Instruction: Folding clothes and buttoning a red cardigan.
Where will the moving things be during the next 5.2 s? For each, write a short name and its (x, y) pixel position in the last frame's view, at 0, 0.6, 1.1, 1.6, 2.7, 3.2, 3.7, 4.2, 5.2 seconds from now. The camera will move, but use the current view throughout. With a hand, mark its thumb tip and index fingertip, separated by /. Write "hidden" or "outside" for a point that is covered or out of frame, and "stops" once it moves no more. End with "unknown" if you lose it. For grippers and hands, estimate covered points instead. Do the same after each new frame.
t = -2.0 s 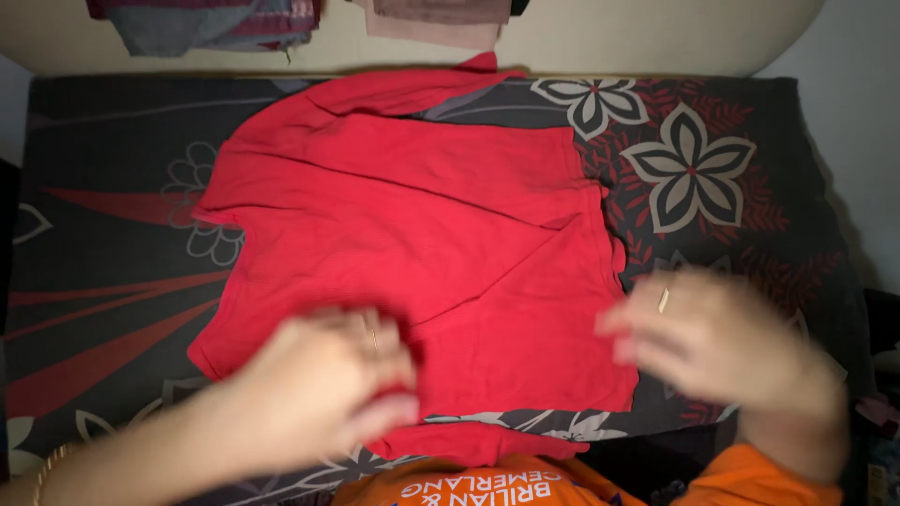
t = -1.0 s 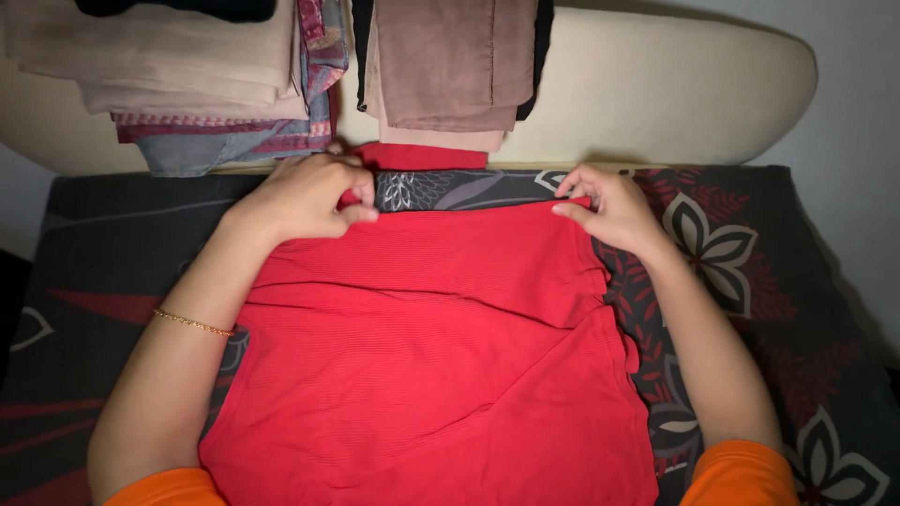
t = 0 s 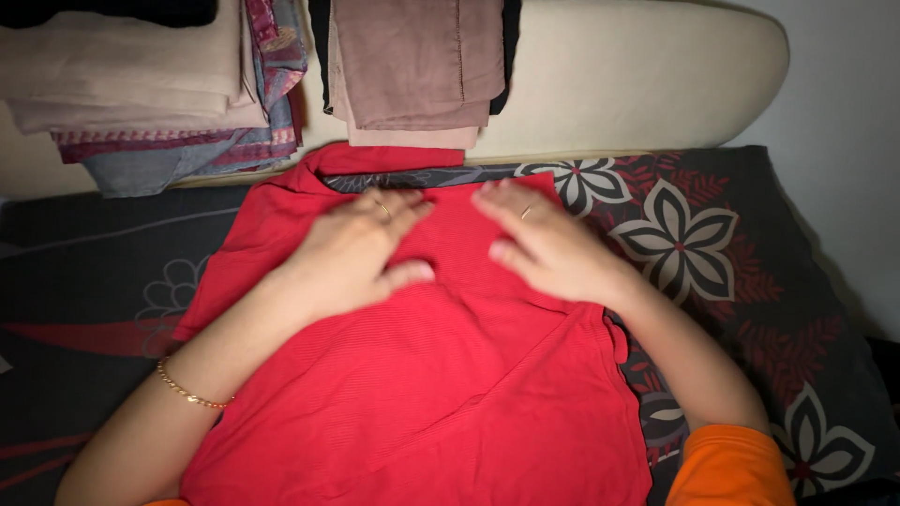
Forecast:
red long-sleeved top: (422, 344) (414, 368) (402, 379) (411, 387) (422, 385) (411, 376) (424, 392) (433, 398) (442, 396)
left hand: (417, 265)/(413, 200) (297, 352)/(253, 318) (195, 453)/(151, 489) (293, 366)/(240, 285) (559, 285)/(534, 232) (550, 196)/(531, 188) (546, 174)/(528, 164) (600, 259)/(609, 233) (613, 293)/(618, 276)
right hand: (496, 246)/(483, 196) (473, 298)/(457, 223) (451, 295)/(431, 232) (398, 301)/(373, 234) (634, 466)/(666, 466) outside outside (688, 480)/(673, 453) (641, 365)/(652, 350)

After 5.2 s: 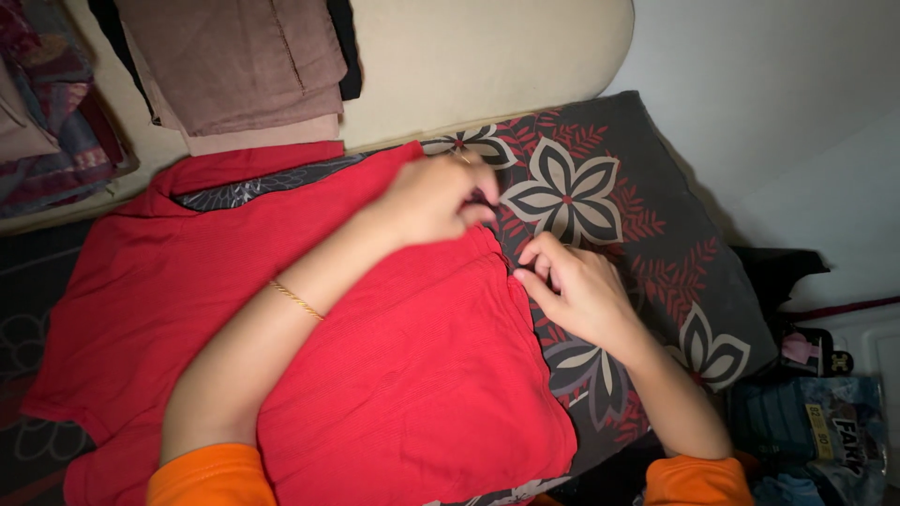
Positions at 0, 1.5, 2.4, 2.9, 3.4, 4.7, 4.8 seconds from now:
red long-sleeved top: (321, 354) (336, 325) (322, 315) (313, 330) (280, 351) (282, 352) (268, 356)
left hand: (485, 219)/(486, 201) (286, 198)/(258, 172) (73, 172)/(63, 179) (203, 248)/(157, 172) outside outside outside
right hand: (520, 281)/(528, 265) (369, 210)/(360, 156) (348, 206)/(335, 151) (342, 223)/(321, 155) (123, 361)/outside (90, 366)/(10, 327) (94, 356)/(5, 317)

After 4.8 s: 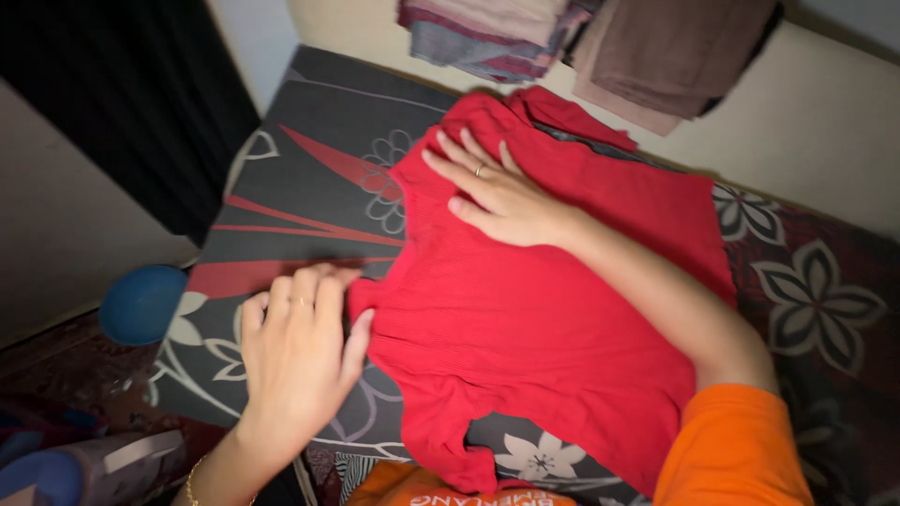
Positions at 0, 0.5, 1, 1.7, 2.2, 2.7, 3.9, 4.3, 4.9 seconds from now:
red long-sleeved top: (534, 284) (552, 294) (540, 300) (543, 286) (546, 277) (538, 273) (578, 279) (585, 283) (614, 275)
left hand: (378, 325)/(350, 292) (461, 450)/(476, 432) (482, 459)/(497, 434) (497, 264)/(486, 168) (477, 108)/(438, 100) (484, 80)/(455, 90) (538, 448)/(535, 404) (481, 430)/(516, 404) (631, 418)/(640, 362)
right hand: (454, 212)/(432, 159) (522, 245)/(509, 193) (531, 203)/(521, 152) (582, 221)/(588, 162) (686, 159)/(695, 144) (674, 156)/(697, 157) outside/(695, 478) outside/(748, 495) (779, 463)/(778, 456)

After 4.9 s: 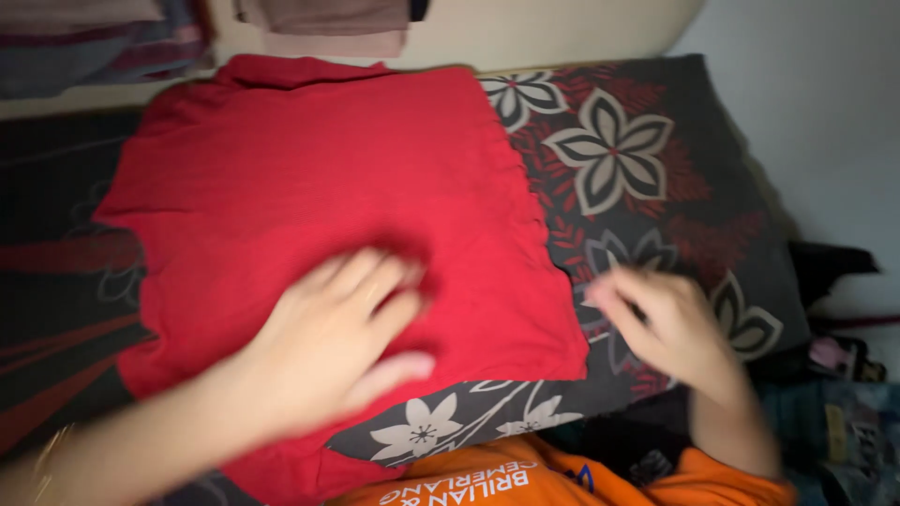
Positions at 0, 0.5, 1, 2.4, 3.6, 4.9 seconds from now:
red long-sleeved top: (345, 232) (342, 214) (350, 205) (350, 205) (341, 213) (329, 234)
left hand: (422, 371)/(414, 307) (475, 299)/(485, 224) (477, 313)/(486, 221) (469, 362)/(525, 302) (425, 407)/(432, 360) (303, 439)/(280, 419)
right hand: (586, 320)/(584, 314) (565, 284)/(575, 286) (587, 304)/(586, 274) (563, 208)/(569, 210) (528, 369)/(538, 341) (535, 398)/(530, 366)

